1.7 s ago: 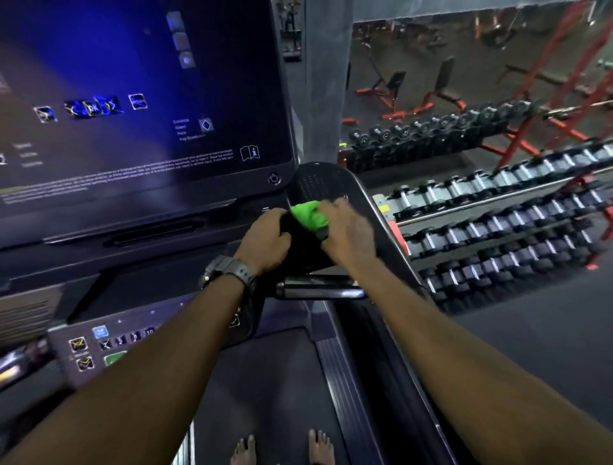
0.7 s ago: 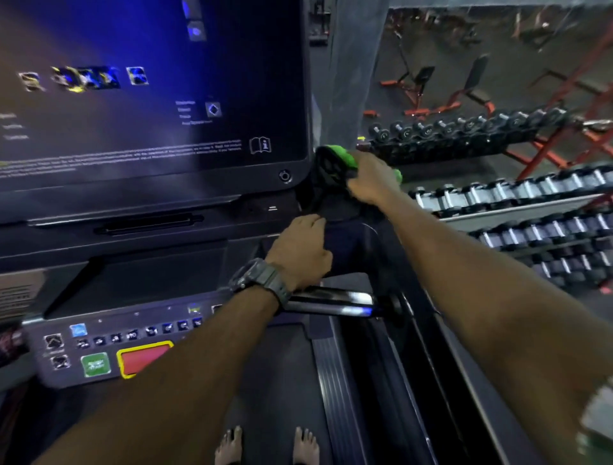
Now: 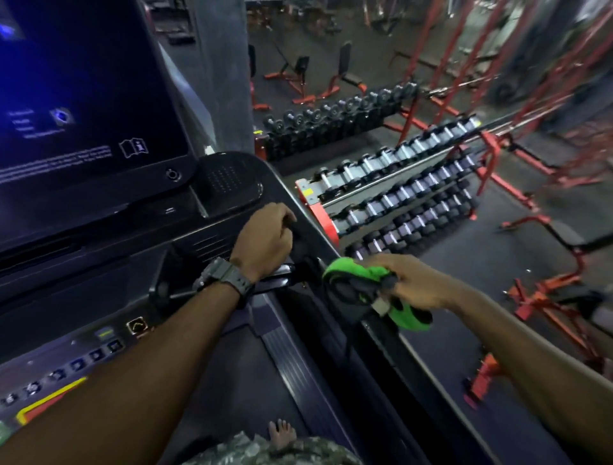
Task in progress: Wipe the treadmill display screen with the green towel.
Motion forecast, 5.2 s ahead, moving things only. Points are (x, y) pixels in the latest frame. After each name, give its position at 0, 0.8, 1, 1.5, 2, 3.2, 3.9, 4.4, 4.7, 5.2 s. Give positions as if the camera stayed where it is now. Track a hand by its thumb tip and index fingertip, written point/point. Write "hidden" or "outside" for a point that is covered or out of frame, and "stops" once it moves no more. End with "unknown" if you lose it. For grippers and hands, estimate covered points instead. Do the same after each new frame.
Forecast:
green and black towel: (369, 290) (322, 258) (343, 287) (375, 326) (423, 385) (394, 341) (387, 345) (371, 323) (377, 367) (358, 332)
left hand: (283, 229)/(292, 224) (298, 231)/(304, 227) (320, 244)/(315, 256) (333, 251)/(336, 256) (352, 264)/(368, 276) (325, 239)/(349, 257) (332, 248)/(352, 272) (334, 263)/(353, 268) (335, 283)/(351, 278) (342, 295)/(354, 287)
right hand: (387, 286)/(358, 265) (335, 264)/(323, 233) (366, 307)/(360, 271) (390, 353)/(398, 312) (423, 403)/(439, 361) (390, 342)/(403, 321) (376, 346)/(386, 314) (332, 336)/(330, 295) (348, 373)/(343, 348) (320, 349)/(321, 327)

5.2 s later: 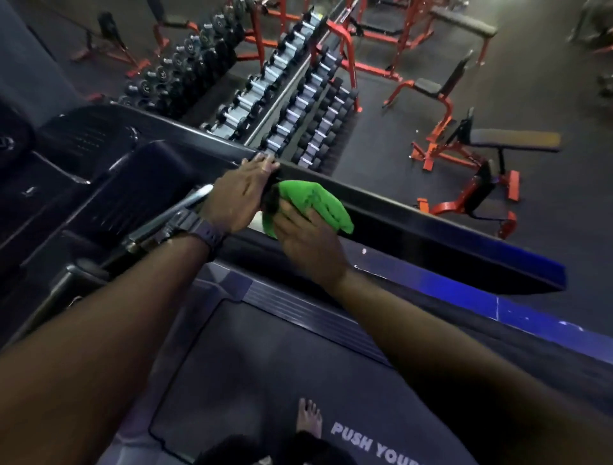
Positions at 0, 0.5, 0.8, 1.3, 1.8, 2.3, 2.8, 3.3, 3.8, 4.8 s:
green and black towel: (306, 203) (320, 222) (324, 194) (310, 225) (313, 220) (315, 197) (310, 219) (337, 244) (367, 227) (389, 257)
left hand: (269, 163)/(280, 164) (261, 174)/(277, 169) (263, 182)/(276, 176) (264, 181)/(269, 180) (251, 174)/(270, 177) (244, 169)/(282, 169) (251, 168)/(273, 160) (264, 175)/(270, 157) (335, 228)/(346, 197) (329, 215)/(350, 198)
right hand: (284, 236)/(275, 222) (309, 244)/(297, 231) (289, 218)/(285, 202) (295, 239)/(287, 233) (301, 228)/(284, 208) (292, 214)/(278, 189) (299, 233)/(284, 220) (324, 248)/(309, 232) (340, 237)/(338, 213) (385, 274)/(372, 247)

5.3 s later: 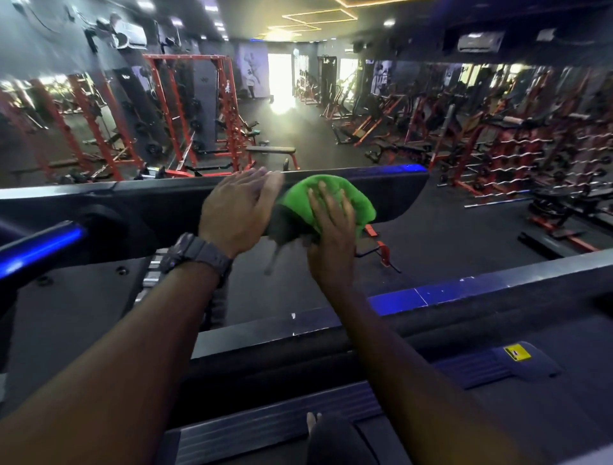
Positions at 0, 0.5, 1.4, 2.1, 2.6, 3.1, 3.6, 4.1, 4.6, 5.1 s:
green and black towel: (324, 203) (328, 221) (406, 201) (343, 162) (334, 164) (283, 166) (250, 169) (191, 172) (188, 187) (246, 228)
left hand: (277, 174)/(275, 178) (281, 179)/(281, 174) (287, 185)/(281, 172) (286, 180)/(275, 171) (279, 185)/(264, 174) (237, 196)/(237, 181) (185, 206)/(169, 168) (111, 124)/(139, 170) (113, 117)/(145, 158) (174, 151)/(188, 174)
right hand: (314, 244)/(306, 197) (328, 255)/(318, 209) (397, 226)/(414, 187) (311, 171)/(301, 149) (309, 173)/(303, 154) (247, 182)/(249, 167) (220, 181)/(220, 161) (122, 196)/(132, 171) (184, 228)/(161, 215) (246, 251)/(217, 235)

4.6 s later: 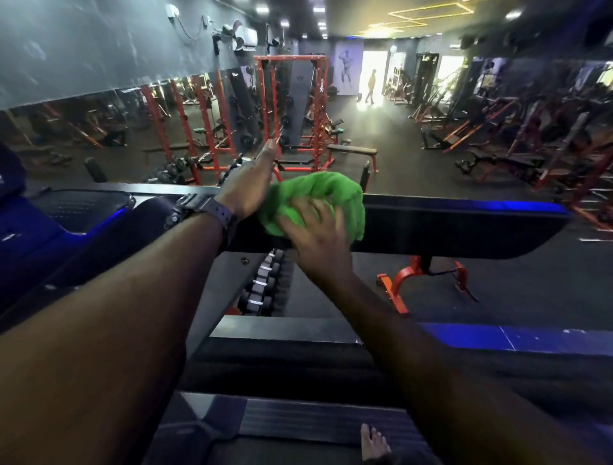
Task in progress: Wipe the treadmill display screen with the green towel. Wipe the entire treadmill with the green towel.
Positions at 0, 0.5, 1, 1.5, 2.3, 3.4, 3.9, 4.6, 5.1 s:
green and black towel: (314, 201) (355, 244) (397, 215) (473, 211) (480, 208) hidden (350, 265) (422, 268) (576, 217)
left hand: (276, 141)/(285, 173) (322, 175)/(318, 191) (349, 215)/(340, 195) (379, 240)/(359, 192) (459, 248)/(442, 200) (361, 220)/(373, 200) (354, 214)/(372, 199) (401, 227)/(387, 203) (489, 240)/(472, 197)
right hand: (305, 237)/(289, 222) (351, 265)/(329, 246) (388, 247)/(384, 204) (461, 244)/(450, 210) (486, 229)/(477, 197) unknown

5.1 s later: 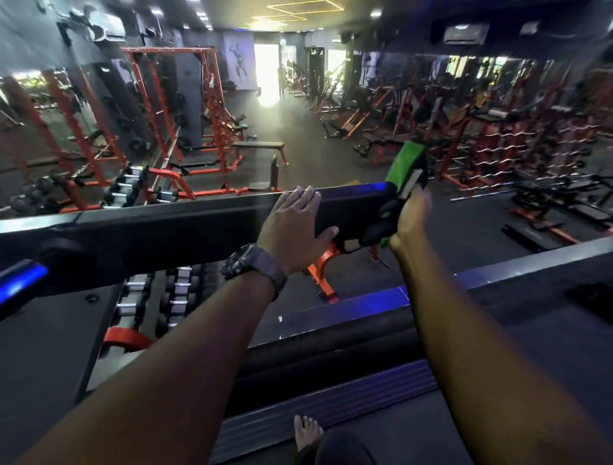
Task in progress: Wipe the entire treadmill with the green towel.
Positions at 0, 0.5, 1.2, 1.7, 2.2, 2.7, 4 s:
green and black towel: (400, 192) (334, 191) (315, 177) (320, 176) (356, 186) (345, 173) (323, 198)
left hand: (334, 226)/(316, 187) (284, 228)/(266, 201) (303, 218)/(265, 205) (351, 188)/(297, 194) (367, 167)/(312, 184) (359, 183)/(344, 211) (339, 178)/(319, 217)
right hand: (412, 182)/(401, 186) (333, 188)/(340, 176) (294, 185)/(292, 178) (302, 170)/(297, 179) (340, 173)/(324, 181) (360, 174)/(347, 173) (326, 191)/(309, 195)

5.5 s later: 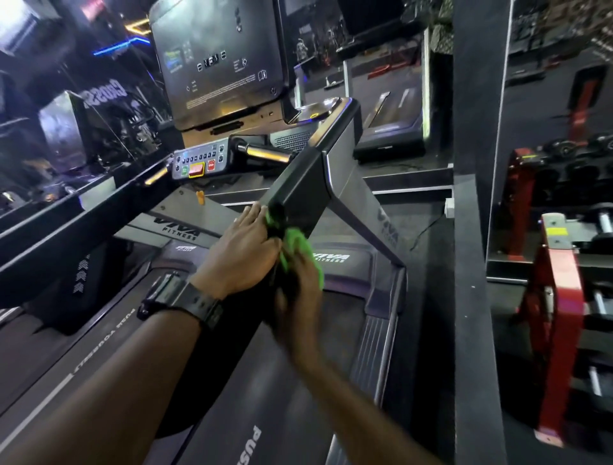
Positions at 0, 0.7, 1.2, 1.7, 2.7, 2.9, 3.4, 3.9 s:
green and black towel: (290, 254) (312, 192) (325, 166) (312, 176) (285, 248) (318, 193) (306, 222) (160, 430)
left hand: (279, 235)/(270, 203) (295, 210)/(288, 184) (290, 211)/(284, 182) (285, 209)/(289, 186) (256, 236)/(268, 220) (237, 256)/(249, 224) (211, 273)/(232, 242) (138, 343)/(157, 323)
right hand: (273, 279)/(278, 247) (311, 208)/(312, 179) (321, 177)/(326, 147) (310, 204)/(318, 179) (269, 275)/(286, 244) (309, 205)/(320, 199) (288, 243)/(307, 233) (142, 425)/(198, 390)

